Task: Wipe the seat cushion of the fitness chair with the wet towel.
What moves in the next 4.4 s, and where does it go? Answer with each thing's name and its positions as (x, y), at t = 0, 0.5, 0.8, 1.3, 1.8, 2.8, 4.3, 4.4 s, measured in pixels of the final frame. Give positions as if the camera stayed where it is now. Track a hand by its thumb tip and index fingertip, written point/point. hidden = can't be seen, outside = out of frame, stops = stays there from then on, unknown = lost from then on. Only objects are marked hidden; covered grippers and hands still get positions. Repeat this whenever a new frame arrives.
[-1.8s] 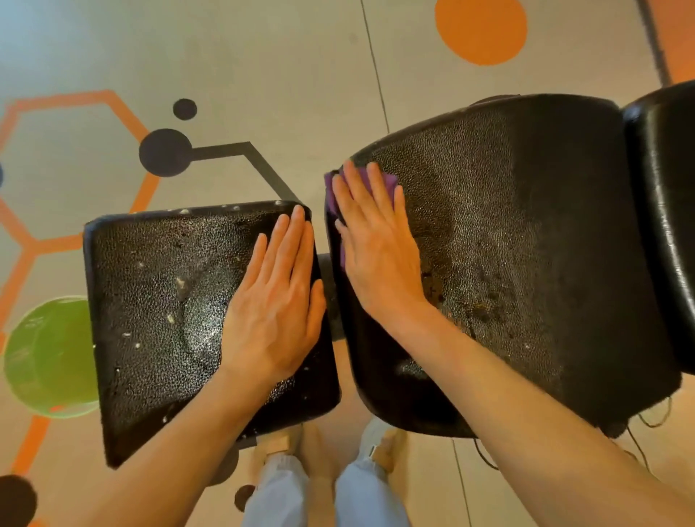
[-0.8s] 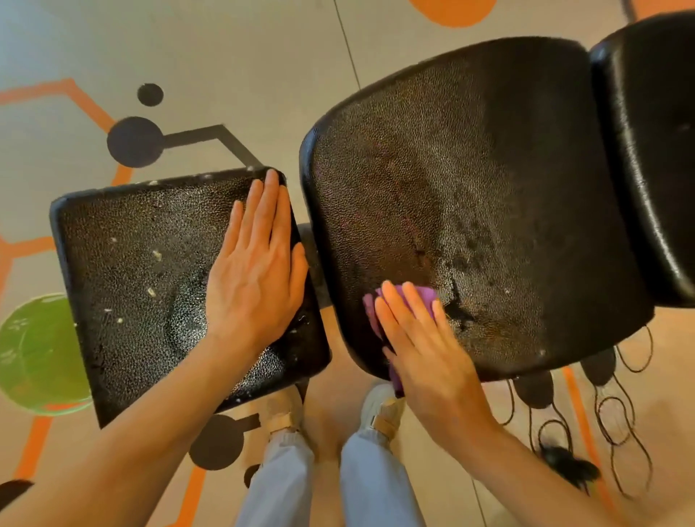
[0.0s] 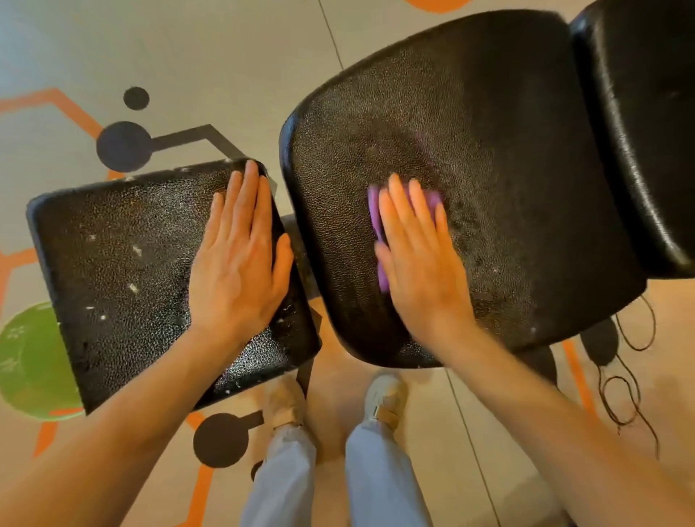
purple towel: (399, 221) (437, 294) (439, 181) (463, 230) (426, 309) (531, 298) (488, 339) (577, 304)
left hand: (283, 230)/(257, 173) (284, 232)/(260, 175) (345, 287)/(335, 225) (360, 323)/(360, 261) stops
right hand: (386, 245)/(393, 195) (424, 306)/(425, 256) (420, 197)/(440, 148) (438, 246)/(469, 200) (403, 326)/(422, 278) (519, 305)/(555, 271) (475, 342)/(502, 311) (579, 305)/(604, 283)

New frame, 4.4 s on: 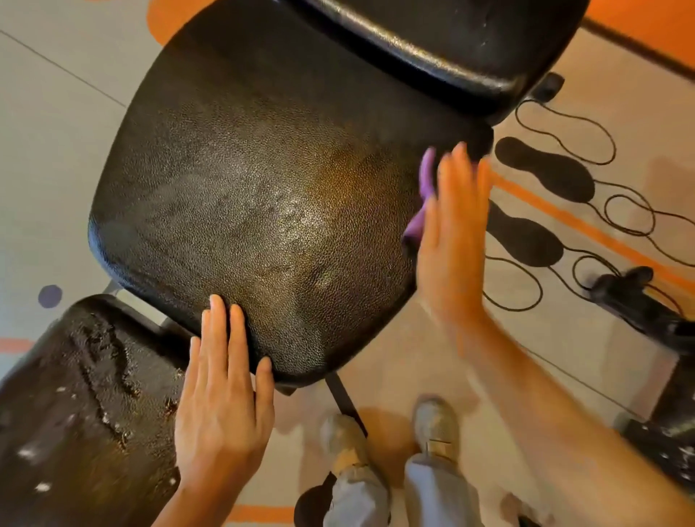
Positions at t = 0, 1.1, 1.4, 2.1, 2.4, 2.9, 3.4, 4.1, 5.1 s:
purple towel: (437, 196) (417, 255) (443, 195) (483, 219) (471, 213) (468, 221) (462, 206) (410, 283) (321, 368)
left hand: (265, 359)/(233, 308) (381, 217)/(383, 170) (385, 215)/(385, 167) (431, 194)/(444, 152) (428, 194)/(442, 154) (425, 198)/(439, 153) (422, 193)/(439, 152) (357, 291)/(378, 245) (318, 321)/(337, 272)
right hand: (435, 197)/(444, 161) (400, 271)/(415, 221) (435, 202)/(462, 161) (503, 192)/(483, 181) (466, 210)/(489, 185) (464, 221)/(489, 188) (464, 203)/(482, 174) (405, 287)/(425, 263) (319, 367)/(359, 345)

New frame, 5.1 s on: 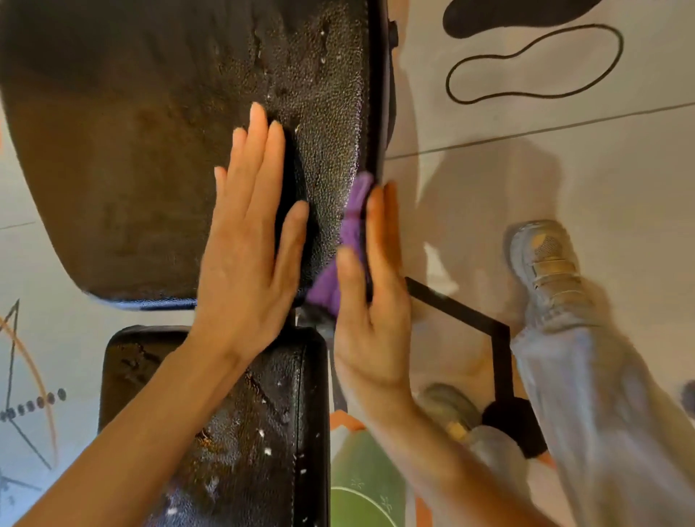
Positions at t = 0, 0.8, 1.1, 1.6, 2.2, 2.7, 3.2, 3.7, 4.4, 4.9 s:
purple towel: (346, 252) (361, 186) (336, 281) (396, 164) outside outside outside outside outside outside
left hand: (296, 198)/(271, 124) (278, 246)/(250, 170) (277, 246)/(251, 171) (250, 228)/(224, 156) (134, 115)/(72, 73) (6, 114)/outside outside outside (10, 150)/(35, 161) (23, 153)/(50, 164)
right hand: (341, 252)/(372, 198) (360, 186)/(400, 133) (324, 281)/(370, 218) (390, 123)/(414, 26) outside outside outside outside outside outside

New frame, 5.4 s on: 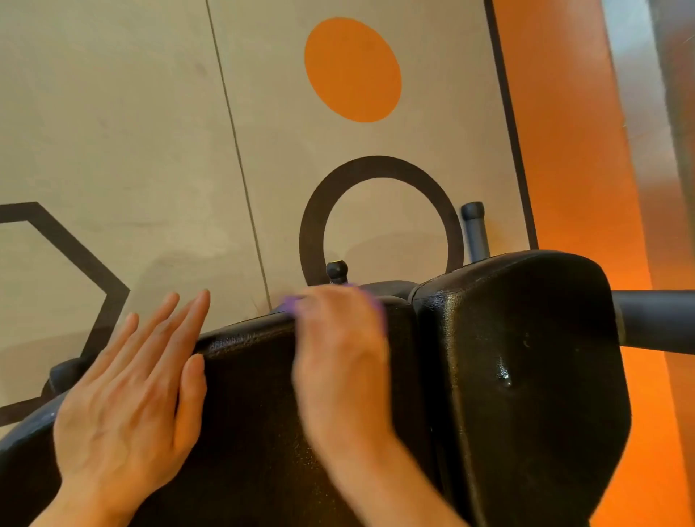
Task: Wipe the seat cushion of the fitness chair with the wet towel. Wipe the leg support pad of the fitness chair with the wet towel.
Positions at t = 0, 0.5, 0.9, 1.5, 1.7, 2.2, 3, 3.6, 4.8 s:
purple towel: (326, 308) (239, 347) (143, 384) (201, 347) (192, 367) (201, 352) (61, 398) outside outside
left hand: (202, 345)/(204, 292) (199, 347)/(183, 281) (43, 434)/(6, 376) (44, 433)/outside (43, 434)/outside (44, 430)/outside outside outside outside
right hand: (298, 304)/(281, 301) (224, 323)/(221, 315) (129, 380)/(138, 340) (174, 369)/(182, 317) (200, 390)/(174, 339) (174, 351)/(189, 313) (25, 394)/(48, 381) outside outside

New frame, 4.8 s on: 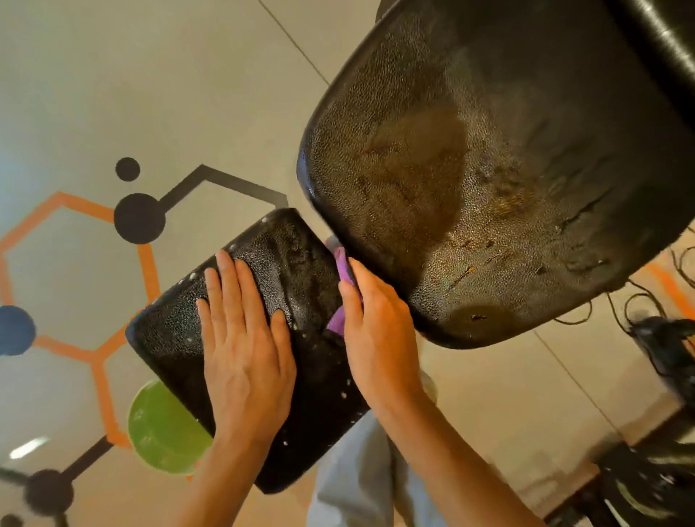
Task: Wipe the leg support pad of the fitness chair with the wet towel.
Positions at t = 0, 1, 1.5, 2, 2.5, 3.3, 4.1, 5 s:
purple towel: (343, 290) (346, 293) (332, 281) (383, 359) (386, 340) (354, 350) (311, 338) (249, 375)
left hand: (274, 310)/(237, 264) (280, 307)/(239, 260) (278, 308)/(236, 260) (274, 317)/(244, 264) (240, 327)/(230, 273) (244, 328)/(232, 273) (215, 323)/(220, 266) (212, 319)/(220, 268)
right hand: (344, 282)/(345, 255) (350, 282)/(346, 261) (335, 262)/(331, 246) (385, 359)/(401, 324) (363, 354)/(391, 320) (333, 358)/(368, 324) (284, 345)/(322, 307) (222, 391)/(243, 340)

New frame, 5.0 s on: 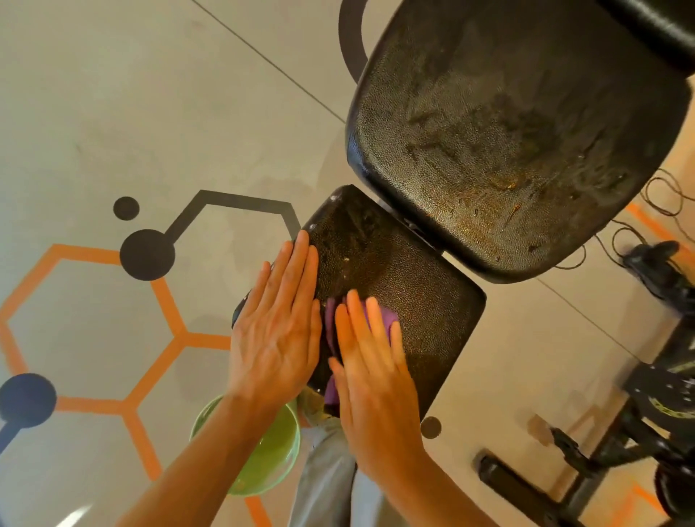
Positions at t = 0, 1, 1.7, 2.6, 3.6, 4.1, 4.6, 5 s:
purple towel: (356, 339) (350, 218) (287, 325) (324, 233) (254, 300) (277, 279) (248, 290) (238, 315)
left hand: (311, 294)/(306, 247) (296, 298)/(291, 244) (256, 306)/(248, 258) (241, 313)/(206, 277) (235, 313)/(214, 274) (233, 341)/(203, 304) (230, 342)/(196, 309) (233, 343)/(208, 306)
right hand: (335, 359)/(341, 310) (344, 219)/(364, 178) (273, 335)/(274, 283) (319, 222)/(314, 193) (251, 303)/(240, 277) (278, 269)/(255, 247) (242, 289)/(232, 281) (241, 325)/(222, 299)

